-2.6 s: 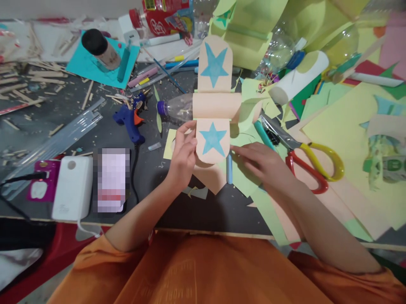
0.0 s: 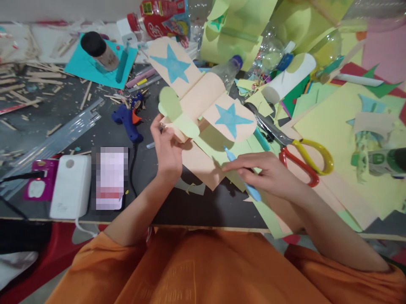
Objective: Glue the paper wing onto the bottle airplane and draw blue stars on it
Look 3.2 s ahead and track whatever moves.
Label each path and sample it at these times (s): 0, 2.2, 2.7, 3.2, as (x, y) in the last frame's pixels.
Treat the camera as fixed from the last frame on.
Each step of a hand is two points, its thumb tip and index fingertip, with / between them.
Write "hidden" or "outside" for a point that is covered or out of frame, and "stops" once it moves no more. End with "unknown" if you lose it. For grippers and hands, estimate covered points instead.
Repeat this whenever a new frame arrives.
bottle airplane with star-decorated paper wings: (202, 97) hidden (234, 110) (232, 111)
light blue marker: (244, 176) (234, 130) (243, 126) (256, 117)
right hand: (238, 169)/(219, 176) (206, 131)/(212, 137) (214, 126)/(220, 132) (222, 115)/(230, 123)

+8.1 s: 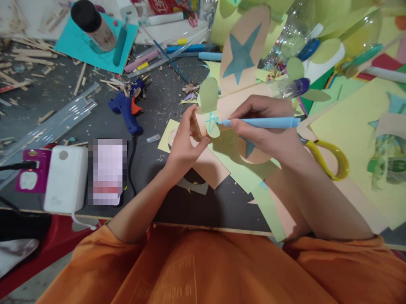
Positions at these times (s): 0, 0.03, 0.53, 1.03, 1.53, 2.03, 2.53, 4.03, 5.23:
bottle airplane with star-decorated paper wings: (244, 101) (244, 101) (245, 101) (245, 99) (245, 100) (245, 100) (245, 100) (252, 113) (252, 112)
light blue marker: (261, 123) (261, 123) (263, 125) (247, 125) (253, 127) (258, 128) (265, 122) (271, 114) (269, 113)
right hand: (221, 124)/(234, 130) (222, 124)/(236, 130) (220, 126)/(242, 132) (213, 128)/(220, 129) (219, 129)/(228, 133) (224, 130)/(238, 137) (228, 124)/(241, 130) (231, 112)/(240, 127) (228, 109)/(240, 123)

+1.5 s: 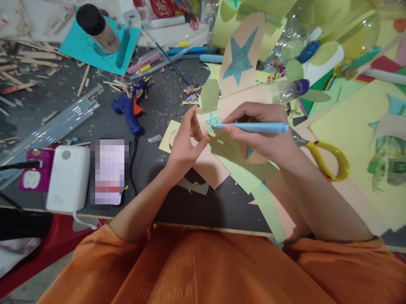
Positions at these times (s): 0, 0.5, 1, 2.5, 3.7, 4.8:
bottle airplane with star-decorated paper wings: (245, 101) (245, 101) (245, 101) (253, 114) stops
light blue marker: (252, 127) (258, 128) (265, 123) (271, 115) (269, 114) (275, 115)
left hand: (209, 142)/(196, 106) (210, 141)/(197, 107) (210, 141)/(197, 106) (215, 146)/(206, 111) stops
right hand: (220, 129)/(228, 134) (225, 131)/(238, 138) (229, 125)/(242, 131) (231, 113)/(240, 127) (228, 110)/(240, 123) (231, 112)/(241, 125)

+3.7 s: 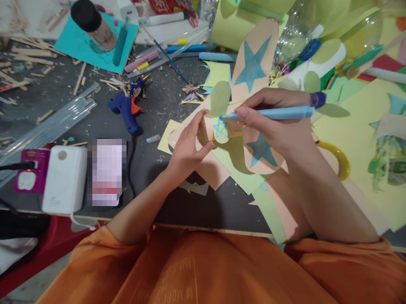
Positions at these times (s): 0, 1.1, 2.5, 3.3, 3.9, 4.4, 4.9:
bottle airplane with star-decorated paper wings: (252, 113) (252, 111) (249, 105) (248, 105) (247, 105) (244, 103) (245, 103)
light blue marker: (270, 114) (276, 114) (255, 124) (260, 122) (272, 117) (259, 123) (260, 122)
right hand: (229, 109)/(240, 123) (232, 112)/(241, 125) (223, 125)/(228, 131) (226, 122)/(233, 131) (235, 111)/(238, 122) (228, 121)/(232, 130) (229, 120)/(234, 130)

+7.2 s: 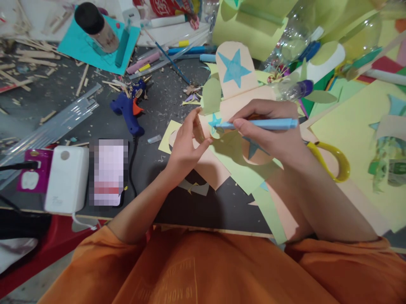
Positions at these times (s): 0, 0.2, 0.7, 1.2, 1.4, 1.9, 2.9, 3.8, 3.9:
bottle airplane with star-decorated paper wings: (245, 104) (245, 104) (235, 101) (236, 101) (236, 101) (236, 100) (236, 101) (250, 115) (252, 118)
light blue marker: (259, 124) (260, 124) (259, 122) (249, 126) (249, 128) (251, 126) (249, 130) (273, 118) (270, 118)
right hand: (226, 123)/(234, 133) (229, 123)/(235, 133) (229, 123)/(231, 126) (224, 125)/(223, 129) (225, 128)/(224, 134) (227, 123)/(224, 128) (224, 128)/(221, 135) (237, 112)/(245, 127) (234, 115)/(245, 131)

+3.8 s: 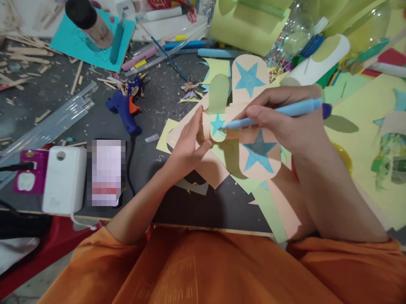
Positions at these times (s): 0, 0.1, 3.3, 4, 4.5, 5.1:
bottle airplane with star-decorated paper wings: (250, 113) (252, 115) (253, 114) (223, 81) (228, 90) (221, 91)
light blue marker: (274, 115) (271, 115) (273, 119) (295, 89) (252, 110) (284, 111)
right hand: (236, 109)/(245, 125) (233, 112)/(244, 129) (242, 119)/(249, 131) (258, 97)/(254, 81) (218, 134)/(224, 103) (241, 130)/(276, 92)

